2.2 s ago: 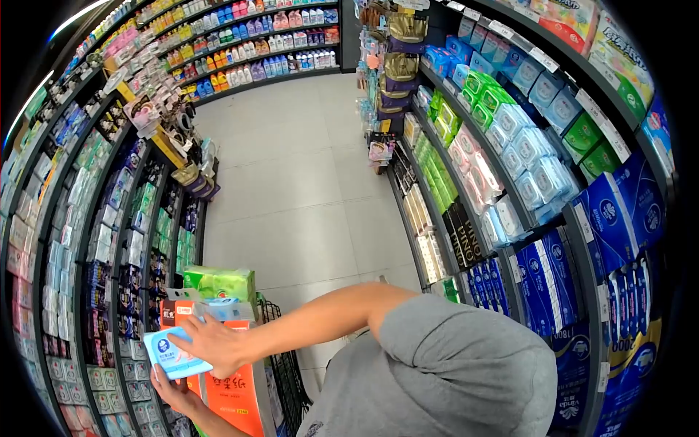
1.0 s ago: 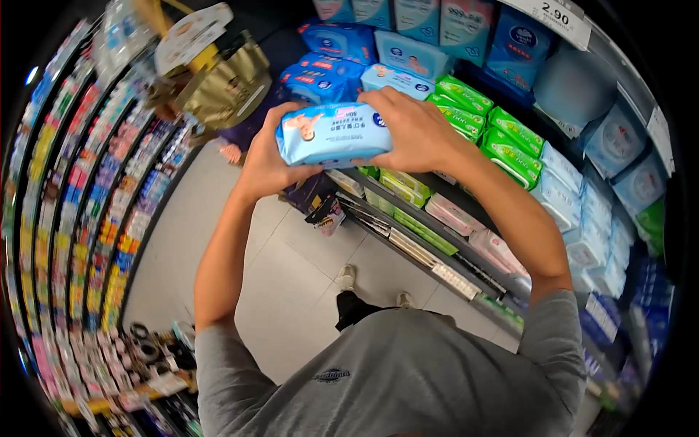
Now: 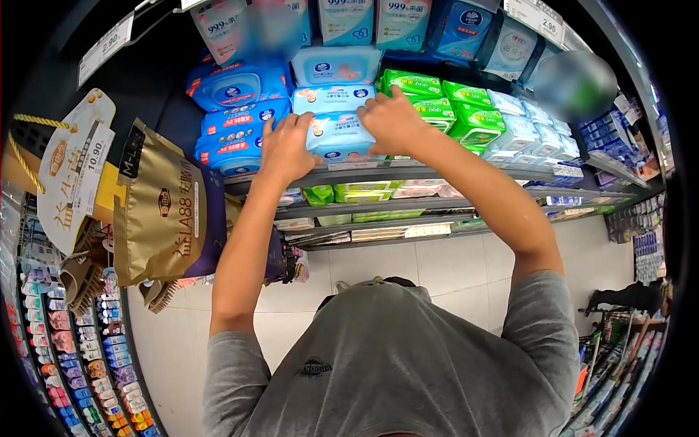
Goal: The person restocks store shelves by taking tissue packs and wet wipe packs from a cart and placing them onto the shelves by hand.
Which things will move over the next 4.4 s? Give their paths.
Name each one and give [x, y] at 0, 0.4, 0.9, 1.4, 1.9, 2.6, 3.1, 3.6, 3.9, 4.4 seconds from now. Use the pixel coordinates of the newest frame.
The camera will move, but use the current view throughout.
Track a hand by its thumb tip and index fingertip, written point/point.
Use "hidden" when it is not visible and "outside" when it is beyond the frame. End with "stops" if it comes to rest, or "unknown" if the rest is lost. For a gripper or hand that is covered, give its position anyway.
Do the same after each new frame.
bright blue wet wipes pack: hidden hidden [549, 418] [549, 418] [547, 419] [537, 430] [483, 430] [432, 351] [388, 286] [265, 105]
left hand: [317, 163]/[311, 118] [343, 237]/[330, 223] [459, 399]/[458, 398] [524, 413]/[520, 417] [555, 426]/[552, 427] outside outside [462, 390]/[424, 391] [400, 327]/[361, 319] [226, 96]/[219, 103]
right hand: [376, 149]/[370, 118] [354, 189]/[352, 167] [437, 258]/[433, 257] [388, 361]/[383, 357] [547, 419]/[534, 423] [541, 430]/[526, 436] [499, 410]/[487, 413] [463, 339]/[439, 332] [433, 280]/[410, 258] [300, 129]/[318, 79]

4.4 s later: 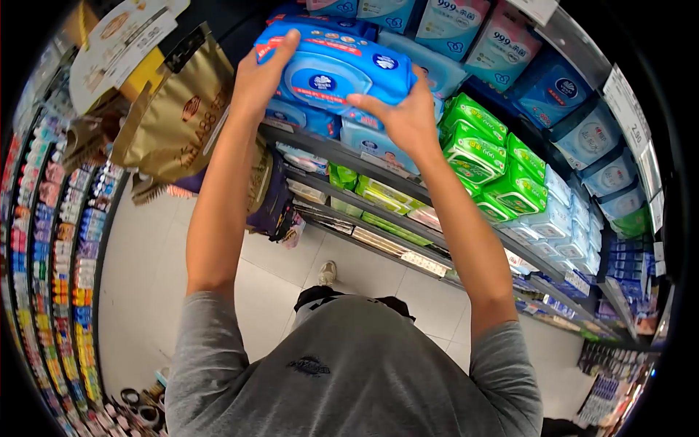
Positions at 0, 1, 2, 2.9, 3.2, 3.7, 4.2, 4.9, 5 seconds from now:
bright blue wet wipes pack: [333, 68] [303, 52] [279, 43] hidden hidden hidden hidden hidden hidden
large orange tissue pack: outside outside outside outside outside outside outside [582, 411] [594, 398]
left hand: [297, 39]/[289, 44] [287, 49]/[262, 34] [322, 304]/[319, 305] [471, 324]/[467, 322] [507, 370]/[505, 368] outside outside [587, 403]/[598, 382] [599, 391]/[609, 370]
right hand: [351, 103]/[393, 67] [320, 83]/[352, 76] [436, 392]/[431, 393] [439, 422]/[435, 422] outside outside outside [559, 436]/[561, 430] [572, 424]/[573, 417]

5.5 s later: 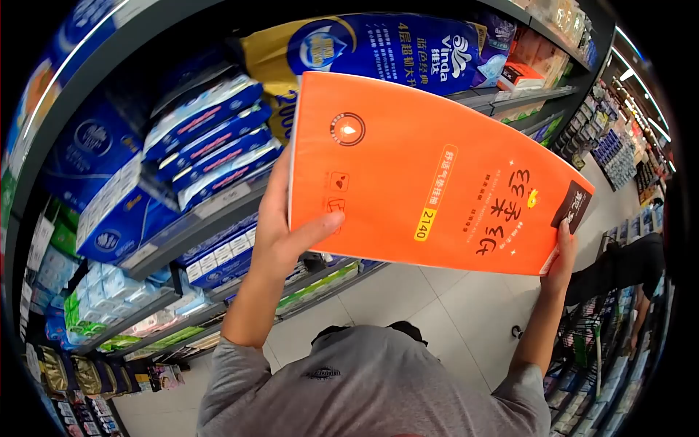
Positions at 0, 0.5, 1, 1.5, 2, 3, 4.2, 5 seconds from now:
large orange tissue pack: [437, 180] [492, 105] [540, 112] [556, 81] [549, 66] [523, 52] stops
left hand: [339, 216]/[310, 142] [475, 149]/[439, 128] [538, 140]/[524, 123] [552, 93]/[546, 70] [534, 61]/[525, 47] [501, 59]/[504, 35] [499, 63]/[487, 54] [518, 80]/[508, 73]
right hand: [565, 221]/[551, 206] [545, 112]/[533, 97] [566, 112]/[557, 99] [567, 79]/[561, 71] [561, 65]/[557, 60] [530, 62]/[534, 48] [536, 73]/[536, 61] [537, 83]/[534, 76]

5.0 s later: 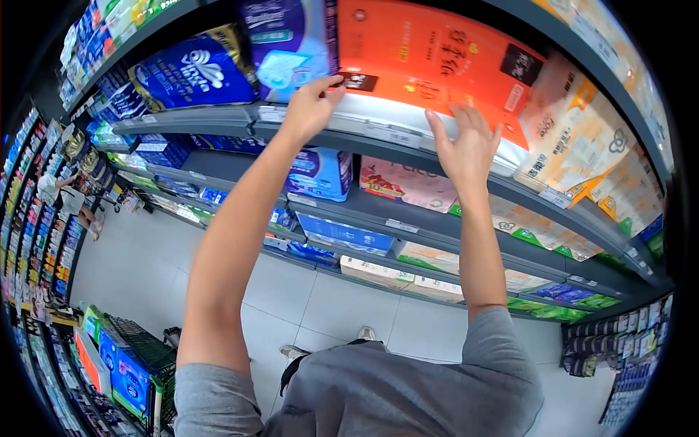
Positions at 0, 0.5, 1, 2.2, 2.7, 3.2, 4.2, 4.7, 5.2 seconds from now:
large orange tissue pack: hidden [97, 358] [97, 358] [97, 358] [97, 358] [97, 358] [97, 358] [97, 358] [160, 271]
shopping cart: [131, 366] [131, 366] [131, 366] [90, 324] [110, 318] [147, 300] [218, 289] [235, 293] [247, 286]
left hand: [338, 90]/[333, 79] [244, 391]/[239, 390] [167, 435]/[180, 427] [118, 367]/[123, 373] [131, 363]/[139, 371] [158, 355]/[167, 363] [242, 367]/[249, 378] [235, 349]/[241, 357] [166, 295]/[176, 292]
right hand: [434, 117]/[459, 109] [316, 298]/[324, 298] [285, 288]/[286, 287] [133, 328]/[134, 327] [142, 296]/[142, 295] [191, 279]/[191, 277] [294, 287]/[293, 283] [324, 301]/[323, 294] [330, 300]/[327, 295]

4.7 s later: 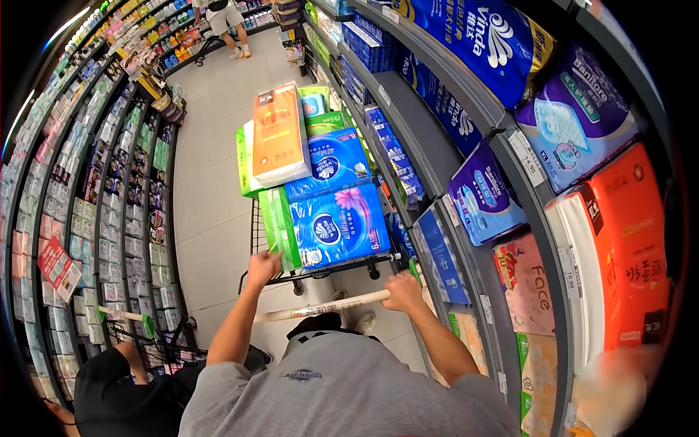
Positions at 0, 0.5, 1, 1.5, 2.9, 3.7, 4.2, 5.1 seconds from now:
large orange tissue pack: [280, 133] [270, 131] [267, 147] [265, 190] [632, 285] [635, 261] stops
left hand: [280, 255]/[277, 265] [269, 159]/[278, 163] [273, 178]/[276, 180] [269, 242]/[265, 232] [635, 180]/[629, 158] [583, 196]/[584, 172] [338, 166]/[332, 158] [248, 188]/[254, 185]
right hand: [385, 297]/[390, 292] [390, 302]/[392, 296] [350, 243]/[350, 245] [340, 164]/[310, 168] unknown

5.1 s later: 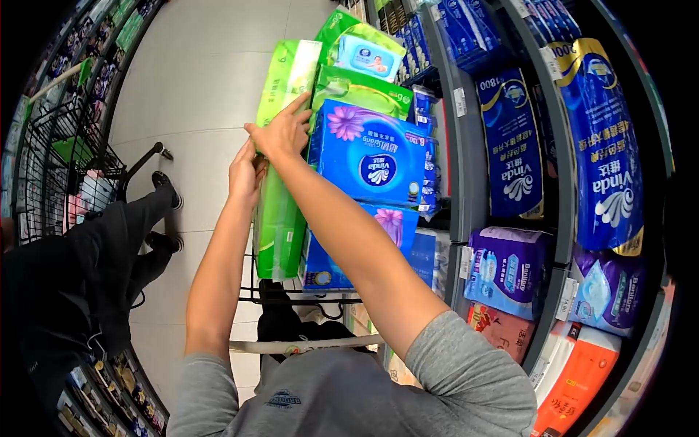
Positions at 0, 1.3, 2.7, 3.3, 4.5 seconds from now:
green tissue multipack: [286, 90] outside outside outside outside
left hand: [251, 141]/[258, 134] outside/[447, 434] outside outside outside
right hand: [256, 128]/[316, 96] outside outside outside outside

